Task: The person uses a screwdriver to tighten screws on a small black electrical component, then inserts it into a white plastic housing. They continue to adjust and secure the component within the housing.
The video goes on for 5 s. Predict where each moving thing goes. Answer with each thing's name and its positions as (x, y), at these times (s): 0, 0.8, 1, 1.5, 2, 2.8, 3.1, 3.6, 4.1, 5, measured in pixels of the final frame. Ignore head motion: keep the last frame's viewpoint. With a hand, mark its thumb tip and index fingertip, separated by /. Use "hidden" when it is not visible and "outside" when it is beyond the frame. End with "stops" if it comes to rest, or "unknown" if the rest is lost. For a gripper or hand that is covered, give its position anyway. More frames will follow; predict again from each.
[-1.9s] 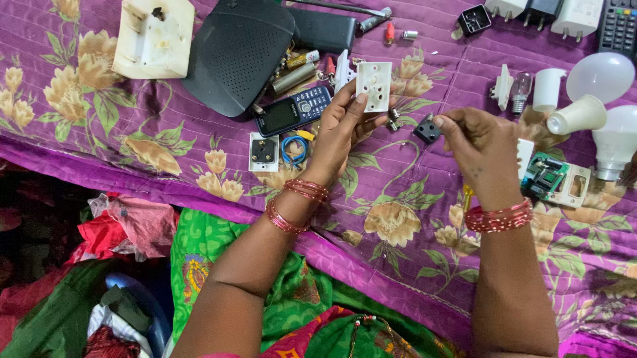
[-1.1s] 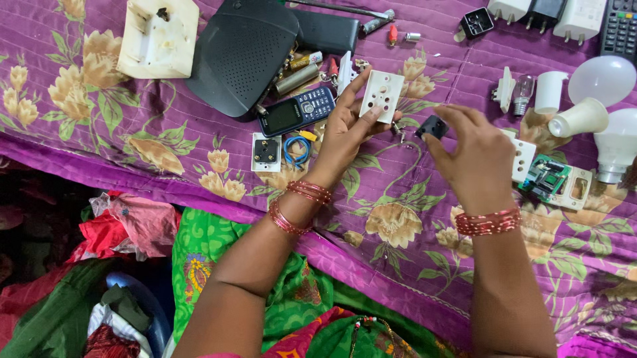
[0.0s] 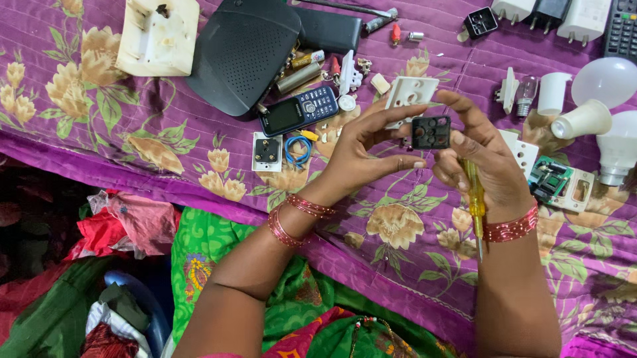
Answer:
white socket faceplate: (410, 98) (404, 100) (401, 101) (397, 96) (373, 86) (386, 91) (385, 91) (391, 95) (393, 97) (385, 93)
small black socket block: (431, 132) (419, 131) (418, 128) (412, 124) (394, 103) (404, 117) (403, 116) (406, 120) (406, 122) (402, 115)
yellow tester screwdriver: (476, 199) (468, 197) (466, 198) (446, 170) (429, 147) (461, 134) (450, 134) (442, 134) (436, 139) (483, 118)
left hand: (418, 166)/(422, 109) (410, 153)/(416, 109) (411, 151)/(415, 106) (399, 148)/(406, 109) (396, 123)/(390, 89) (403, 139)/(401, 100) (399, 137)/(401, 100) (401, 141)/(404, 101) (387, 139)/(405, 103) (392, 135)/(397, 99)
right hand: (459, 134)/(440, 98) (450, 127)/(444, 107) (465, 118)/(456, 108) (452, 141)/(430, 132) (438, 151)/(439, 120) (470, 144)/(494, 143) (463, 145)/(481, 149) (452, 150)/(463, 154) (454, 157)/(453, 153) (502, 125)/(520, 124)

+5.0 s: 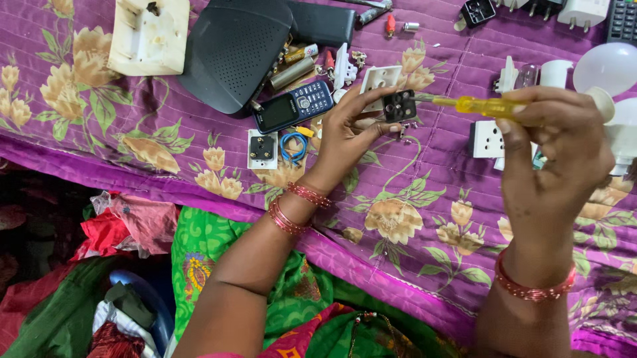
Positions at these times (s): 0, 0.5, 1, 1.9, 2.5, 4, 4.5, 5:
white socket faceplate: (380, 83) (387, 85) (383, 83) (391, 90) (378, 75) (383, 82) (310, 42) (313, 41)
small black socket block: (399, 105) (403, 111) (401, 107) (402, 113) (398, 99) (402, 105) (332, 62) (342, 59)
yellow tester screwdriver: (482, 106) (446, 119) (449, 118) (444, 116) (504, 97) (459, 140) (443, 125) (447, 164)
left hand: (389, 126)/(394, 88) (392, 131)/(399, 92) (382, 127)/(392, 90) (384, 131)/(402, 95) (386, 120)/(388, 81) (396, 130)/(393, 90) (336, 89)/(320, 56) (349, 87)/(327, 46)
right hand: (502, 113)/(521, 112) (459, 132)/(465, 132) (461, 131)/(466, 132) (466, 129)/(463, 125) (540, 96)/(557, 81) (469, 150)/(476, 163) (461, 121)/(463, 120) (448, 168)/(445, 155)

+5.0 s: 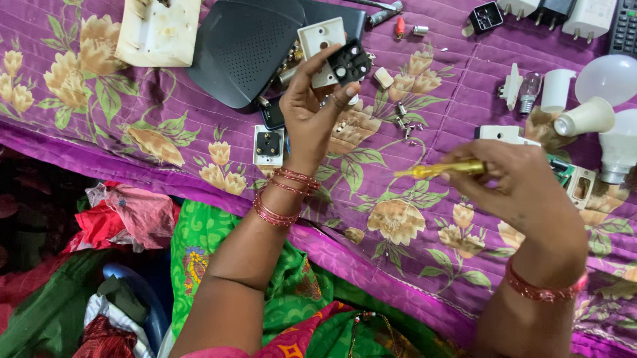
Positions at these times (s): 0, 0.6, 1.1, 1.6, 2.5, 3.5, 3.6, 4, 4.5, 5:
white socket faceplate: (321, 44) (380, 81) (389, 89) (393, 90) (390, 89) (401, 102) (394, 95) (388, 87) (396, 91) (390, 90)
small black socket block: (349, 63) (398, 106) (407, 116) (409, 117) (407, 115) (411, 125) (407, 119) (405, 114) (411, 121) (407, 118)
yellow tester screwdriver: (448, 169) (502, 144) (465, 150) (469, 151) (480, 146) (486, 134) (504, 126) (470, 148) (458, 144) (493, 142)
left hand: (355, 90)/(334, 49) (395, 136)/(388, 90) (401, 141)/(401, 97) (397, 136)/(405, 97) (393, 134)/(405, 94) (394, 141)/(413, 111) (389, 133)/(408, 103) (391, 131)/(394, 98) (391, 135)/(403, 106) (387, 131)/(400, 100)
right hand: (448, 173)/(446, 161) (522, 166)/(541, 158) (458, 165)/(489, 161) (457, 160)/(487, 157) (476, 157)/(501, 153) (506, 131)/(516, 136) (532, 122)/(539, 129) (475, 157)/(502, 158) (470, 148)/(484, 147) (522, 137)/(527, 143)

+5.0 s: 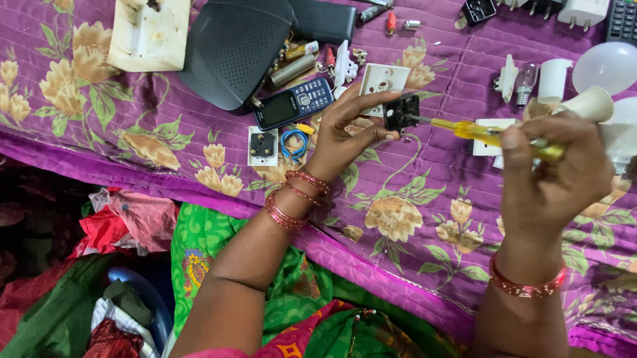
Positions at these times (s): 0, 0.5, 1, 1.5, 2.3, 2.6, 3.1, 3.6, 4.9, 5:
white socket faceplate: (383, 85) (384, 82) (396, 155) (399, 121) (374, 80) (394, 90) (402, 101) (408, 102) (415, 105) (415, 105)
small black socket block: (401, 112) (402, 109) (407, 197) (415, 164) (390, 106) (407, 129) (414, 139) (420, 138) (426, 139) (426, 140)
yellow tester screwdriver: (485, 134) (461, 143) (567, 134) (577, 107) (471, 85) stops
small metal terminal: hidden hidden hidden hidden (406, 131) (426, 133) (472, 138) (461, 143) (436, 143) (435, 145)
left hand: (382, 126)/(394, 94) (384, 125)/(396, 92) (390, 214)/(403, 175) (401, 189)/(416, 143) (389, 133)/(391, 86) (394, 157)/(405, 107) (402, 165)/(413, 116) (410, 163)/(421, 116) (411, 160)/(428, 116) (412, 161)/(427, 116)
right hand: (517, 128)/(523, 134) (488, 159)/(503, 162) (618, 140)/(608, 153) (613, 110)/(610, 122) (405, 143)/(420, 127) (415, 140)/(423, 130) (486, 136)/(497, 119) (471, 149)/(479, 134) (451, 153)/(450, 144) (451, 155)/(448, 146)

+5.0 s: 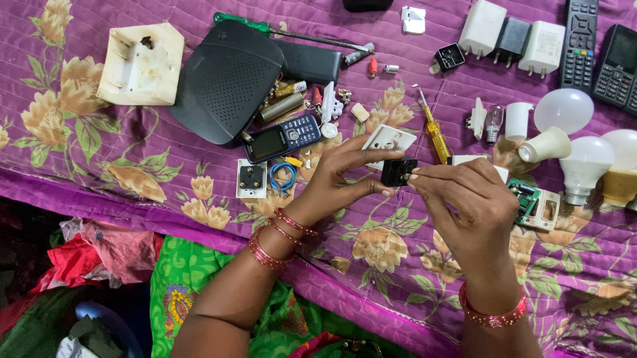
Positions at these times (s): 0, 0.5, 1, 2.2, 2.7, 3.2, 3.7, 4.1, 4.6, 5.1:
small metal terminal: (406, 177) (402, 178) (398, 175) (406, 175) (413, 173) (420, 172) (398, 175) (399, 174) (401, 176) (406, 178)
right hand: (421, 186)/(418, 178) (414, 186)/(413, 179) (408, 187)/(405, 176) (403, 182)/(414, 172) (402, 176)/(414, 169) (426, 179)/(429, 167) (408, 182)/(408, 174) (415, 181)/(410, 171) (405, 187)/(412, 171) (411, 185)/(415, 172)

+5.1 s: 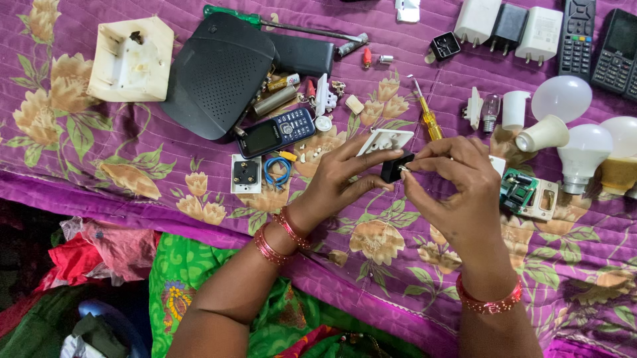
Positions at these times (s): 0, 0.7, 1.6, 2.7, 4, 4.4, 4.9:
small metal terminal: (402, 170) (402, 166) (397, 158) (406, 154) (414, 154) (406, 151) hidden
left hand: (387, 187)/(399, 150) (385, 184)/(399, 148) (382, 172)/(392, 140) (384, 173)/(393, 143) (388, 177)/(396, 141) (386, 173)/(394, 141) (385, 172)/(392, 139)
right hand: (408, 178)/(412, 164) (406, 173)/(412, 162) (401, 166)/(407, 153) (414, 156)/(416, 146) (420, 159)/(420, 150) (416, 152)/(418, 154) (415, 154)/(414, 151)

